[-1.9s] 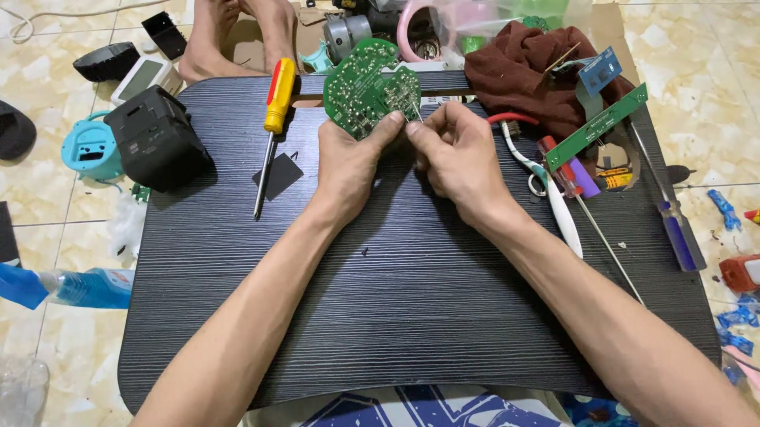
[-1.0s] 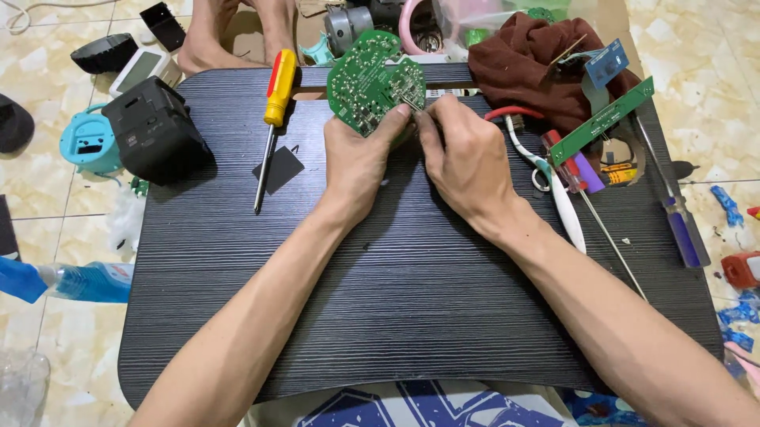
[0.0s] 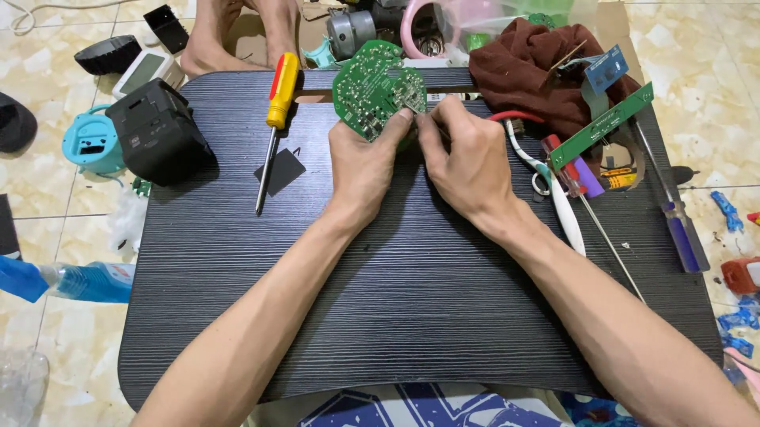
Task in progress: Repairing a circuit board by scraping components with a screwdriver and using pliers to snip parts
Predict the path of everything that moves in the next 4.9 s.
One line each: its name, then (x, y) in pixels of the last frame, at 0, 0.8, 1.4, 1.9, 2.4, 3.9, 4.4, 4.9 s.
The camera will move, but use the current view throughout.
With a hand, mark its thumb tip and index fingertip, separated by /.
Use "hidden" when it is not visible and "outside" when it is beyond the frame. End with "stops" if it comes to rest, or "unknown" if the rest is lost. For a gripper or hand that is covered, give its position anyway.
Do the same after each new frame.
thin metal precision screwdriver: (420, 114) (417, 121) (415, 117) (417, 124) (423, 135) (421, 121) (424, 137) (419, 135)
left hand: (409, 114)/(406, 114) (409, 115)/(405, 111) (404, 115)/(399, 107) (405, 108)/(393, 99) (411, 116)/(399, 107) (411, 109)/(399, 104) (406, 107)/(397, 105) (401, 108)/(391, 99)

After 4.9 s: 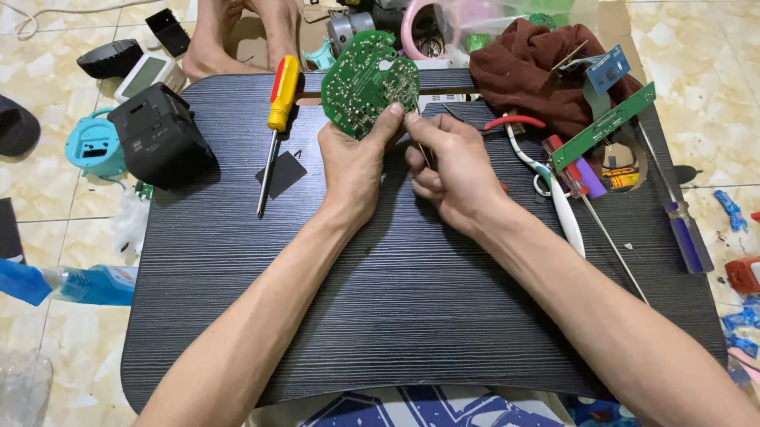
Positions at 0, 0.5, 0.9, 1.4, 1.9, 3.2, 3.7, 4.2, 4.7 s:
thin metal precision screwdriver: (418, 135) (421, 122) (428, 124) (430, 124) (425, 123) (419, 137) (412, 137) stops
left hand: (400, 108)/(390, 99) (406, 106)/(393, 100) (400, 102)/(382, 98) (397, 102)/(384, 105) (406, 111)/(391, 105) (402, 111)/(397, 107) (398, 111)/(393, 112) (390, 101)/(387, 102) (406, 113)/(396, 114)
right hand: (411, 112)/(422, 132) (418, 116)/(425, 129) (416, 125)/(423, 132) (423, 125)/(429, 132) (419, 125)/(423, 133) (410, 116)/(419, 135) stops

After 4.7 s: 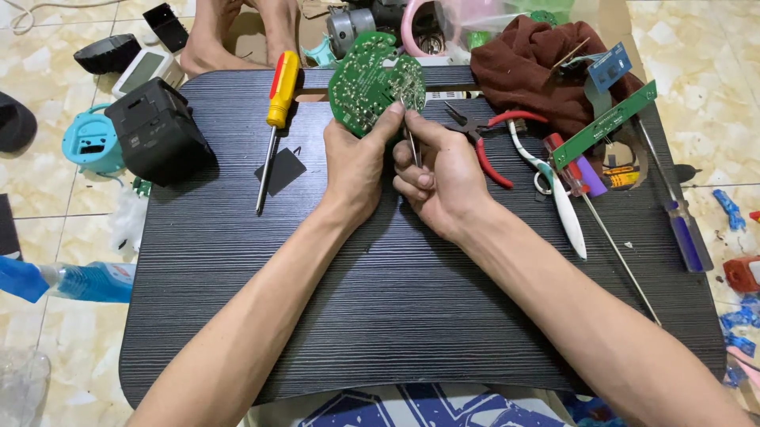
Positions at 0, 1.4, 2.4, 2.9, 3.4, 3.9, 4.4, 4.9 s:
thin metal precision screwdriver: (410, 133) (431, 118) (416, 134) (410, 133) (414, 138) (427, 118) (429, 117) (430, 131)

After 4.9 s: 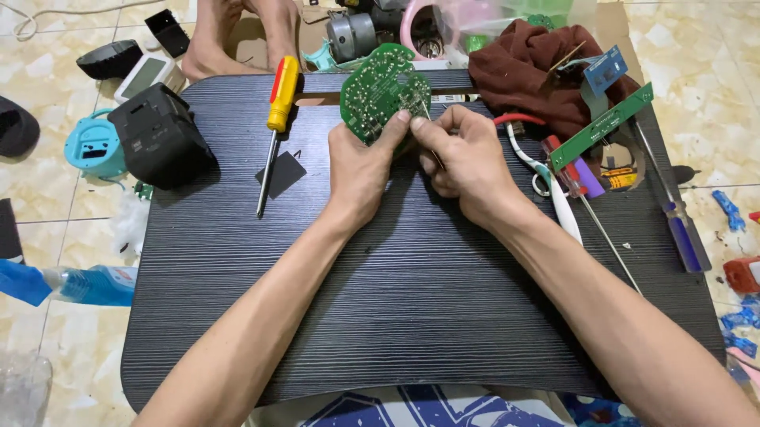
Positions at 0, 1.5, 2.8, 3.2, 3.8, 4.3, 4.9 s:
thin metal precision screwdriver: (430, 133) (409, 138) (430, 120) (420, 139) (436, 119) (434, 111) (421, 110)
left hand: (409, 112)/(407, 118) (402, 111)/(397, 109) (408, 114)/(403, 108) (402, 109)/(396, 110) (395, 100)/(390, 99) (388, 95)/(384, 97) (398, 114)/(389, 106)
right hand: (417, 118)/(426, 136) (409, 107)/(418, 135) (415, 122)/(428, 136) (412, 112)/(423, 135) (420, 120)/(422, 117) (429, 113)/(426, 102) (420, 111)/(431, 117)

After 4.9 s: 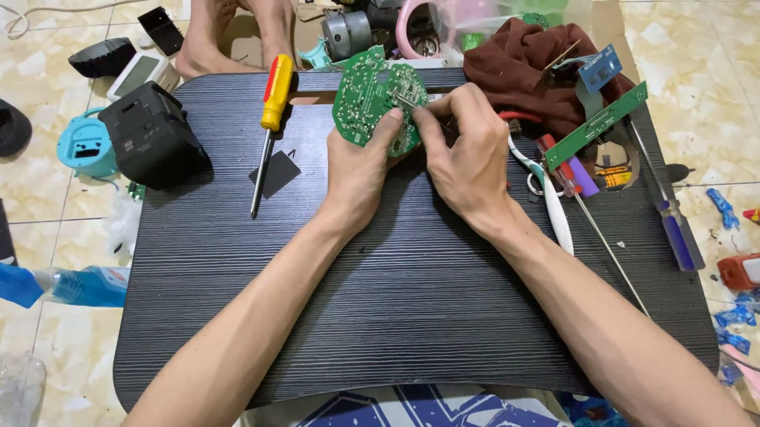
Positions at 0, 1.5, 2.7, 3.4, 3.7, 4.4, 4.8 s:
round green circuit board: (379, 100) (382, 94) (373, 86) (370, 87) (370, 87) (374, 91) (375, 91)
left hand: (394, 112)/(385, 104) (399, 108)/(393, 104) (396, 103)/(391, 93) (389, 100)/(388, 95) (392, 102)/(388, 97) (397, 108)/(404, 112) (394, 108)/(402, 110)
right hand: (416, 108)/(427, 115) (421, 107)/(430, 114) (422, 118)/(423, 131) (423, 119)/(425, 130) (419, 122)/(419, 132) (415, 120)/(421, 129) (417, 118)/(423, 128)

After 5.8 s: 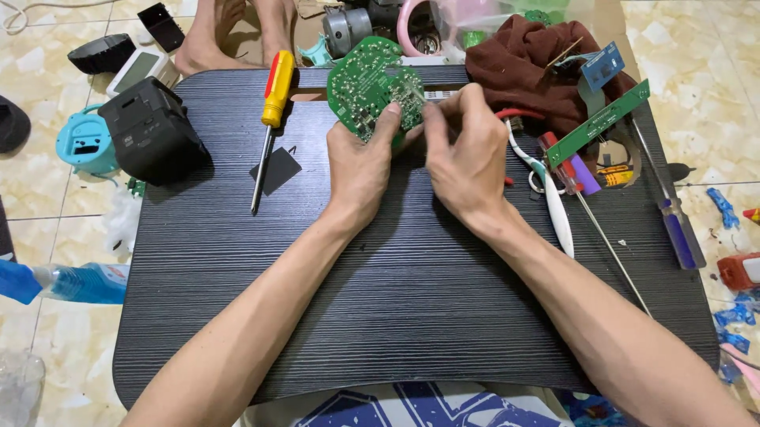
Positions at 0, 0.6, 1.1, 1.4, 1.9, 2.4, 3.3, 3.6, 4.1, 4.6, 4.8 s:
thin metal precision screwdriver: (430, 104) (433, 104) (426, 115) (422, 113) (424, 112) (417, 115) (417, 119) (416, 119) (418, 118) (440, 99) (432, 107)
left hand: (394, 105)/(399, 98) (381, 91)/(373, 95) (377, 87)/(369, 91) (372, 85)/(369, 89) (378, 88)/(379, 92) (392, 93)/(383, 94) (382, 99)/(375, 94) (379, 92)/(376, 91) (379, 85)/(378, 90) (369, 84)/(368, 84) (370, 86)/(368, 87)
right hand: (425, 104)/(432, 116) (421, 108)/(434, 110) (417, 121)/(433, 121) (415, 122)/(431, 121) (415, 121)/(428, 125) (419, 115)/(427, 128) (416, 117)/(428, 129) (415, 118)/(419, 126) (415, 117)/(419, 125) (429, 103)/(433, 111) (419, 111)/(426, 118)

